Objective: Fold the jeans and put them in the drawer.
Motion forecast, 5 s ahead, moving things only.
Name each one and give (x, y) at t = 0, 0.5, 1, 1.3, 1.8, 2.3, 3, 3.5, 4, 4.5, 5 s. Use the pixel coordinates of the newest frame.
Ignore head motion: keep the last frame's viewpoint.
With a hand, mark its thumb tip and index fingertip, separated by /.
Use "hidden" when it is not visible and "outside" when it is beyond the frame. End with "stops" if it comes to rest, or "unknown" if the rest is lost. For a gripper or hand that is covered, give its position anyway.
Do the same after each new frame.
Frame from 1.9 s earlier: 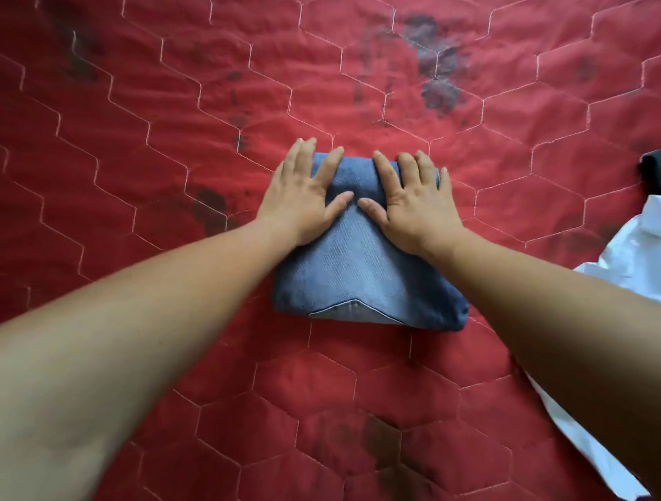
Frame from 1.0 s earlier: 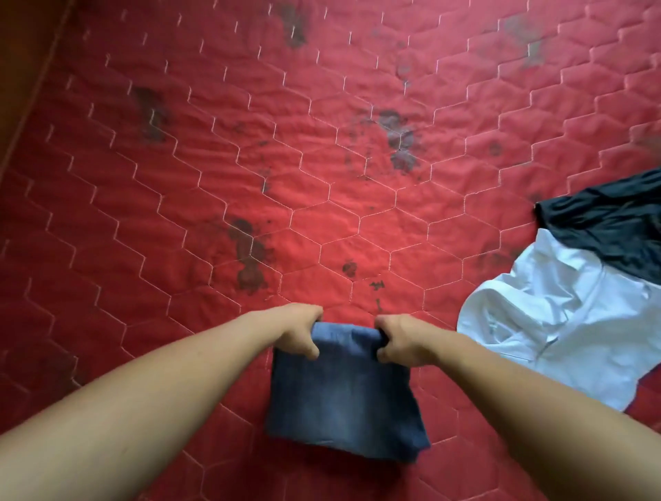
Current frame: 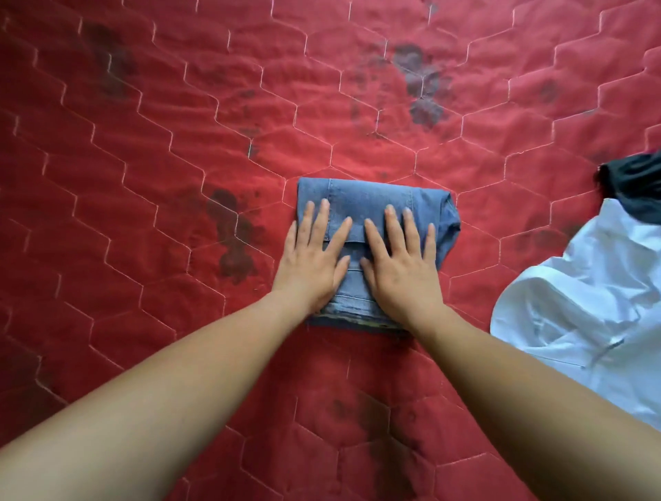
folded blue jeans: (367, 248) (369, 253) (369, 255) (368, 256) (351, 278) hidden hidden hidden hidden hidden hidden
left hand: (346, 259)/(345, 219) (348, 240)/(342, 207) (339, 253)/(322, 210) (333, 268)/(314, 228) (308, 297)/(307, 229) unknown
right hand: (365, 261)/(371, 226) (376, 244)/(381, 213) (375, 262)/(400, 229) (371, 275)/(407, 241) (381, 316)/(390, 248) unknown

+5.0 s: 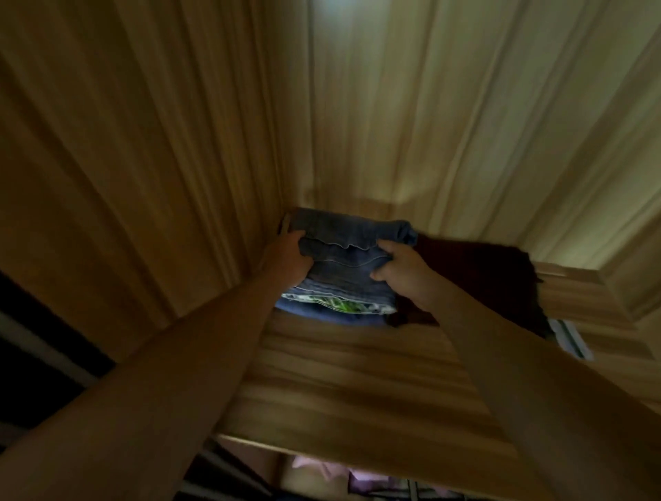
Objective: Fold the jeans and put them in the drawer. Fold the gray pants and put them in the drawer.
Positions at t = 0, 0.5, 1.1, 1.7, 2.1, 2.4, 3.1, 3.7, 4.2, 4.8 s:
folded blue jeans: (343, 263) (328, 247) (327, 257) (321, 261) (321, 261) (321, 261) hidden hidden hidden hidden
left hand: (305, 251)/(312, 237) (312, 243)/(306, 216) (308, 260)/(304, 243) (332, 386)/(322, 342) outside unknown
right hand: (374, 274)/(365, 252) (324, 242)/(336, 230) (328, 257)/(338, 249) (390, 380)/(409, 375) outside unknown

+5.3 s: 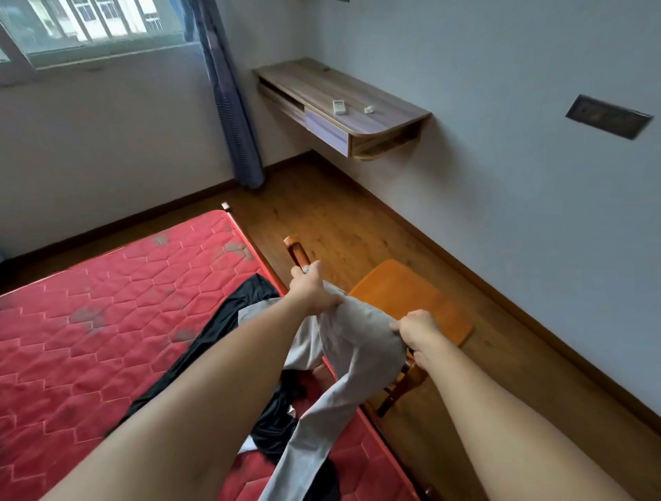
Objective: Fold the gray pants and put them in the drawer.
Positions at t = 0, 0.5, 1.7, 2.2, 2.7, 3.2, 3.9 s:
gray pants: (359, 349) (341, 341) hidden hidden hidden hidden hidden
left hand: (343, 296)/(316, 262) (311, 289)/(317, 280) unknown
right hand: (390, 328)/(401, 324) (395, 253)/(370, 281) unknown

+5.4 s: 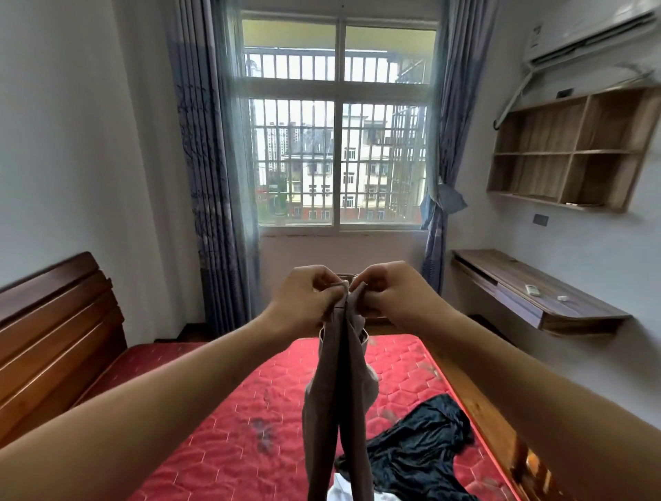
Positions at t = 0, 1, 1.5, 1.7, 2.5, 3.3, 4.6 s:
gray pants: (341, 398) (297, 388) (339, 380) (353, 384) (329, 374) (317, 356) (235, 383)
left hand: (342, 289)/(344, 289) (289, 264)/(284, 231) (288, 273)/(286, 233) (331, 293)/(349, 239) (319, 230)/(320, 226) (245, 222)/(260, 214) (131, 296)/(138, 280)
right hand: (364, 300)/(349, 295) (380, 321)/(379, 307) (369, 282)/(366, 267) (358, 285)/(352, 270) (392, 356)/(366, 386) (362, 342)/(371, 345) (235, 266)/(233, 257)

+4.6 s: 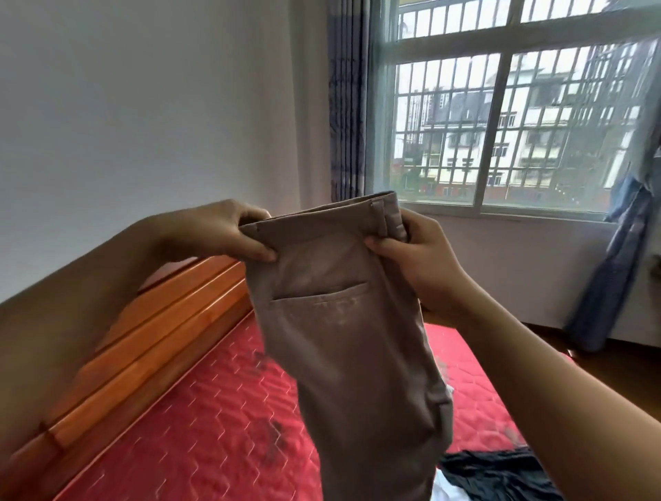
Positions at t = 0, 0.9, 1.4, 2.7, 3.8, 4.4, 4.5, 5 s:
gray pants: (356, 362) (311, 351) (315, 414) (350, 454) (341, 473) (349, 426) (350, 422) (352, 427)
left hand: (278, 259)/(285, 245) (283, 229)/(280, 207) (306, 355)/(307, 349) (326, 460)/(321, 452) outside (305, 429)/(311, 423) (313, 438)/(316, 440) (315, 476)/(314, 469)
right hand: (369, 244)/(369, 234) (349, 248)/(355, 241) (355, 376)/(361, 371) (358, 489)/(367, 487) outside (372, 459)/(372, 453) (362, 462)/(360, 467) (350, 500)/(355, 499)

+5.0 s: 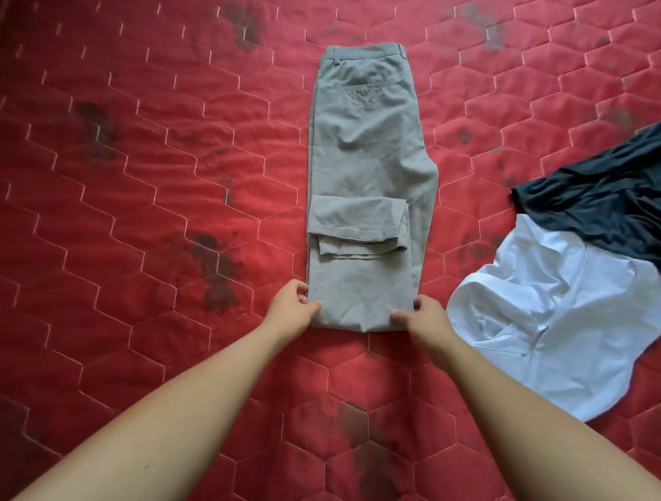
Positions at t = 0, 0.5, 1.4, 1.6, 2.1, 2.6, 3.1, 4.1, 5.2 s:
gray pants: (365, 201) (369, 251) (364, 244) (365, 245) (364, 237) (366, 232) (369, 258) (369, 248) (368, 251)
left hand: (318, 303)/(312, 292) (324, 312)/(313, 260) (326, 241)/(313, 225) (327, 236)/(315, 213) (327, 210)/(329, 212) (328, 316)/(326, 316) (322, 375)/(329, 373) (353, 266)/(341, 217) (356, 218)/(348, 180)
right hand: (392, 315)/(397, 308) (402, 309)/(409, 272) (387, 236)/(392, 239) (394, 229)/(400, 225) (388, 200)/(394, 203) (386, 334)/(382, 336) (397, 375)/(390, 370) (435, 262)/(435, 282) (369, 225)/(376, 192)

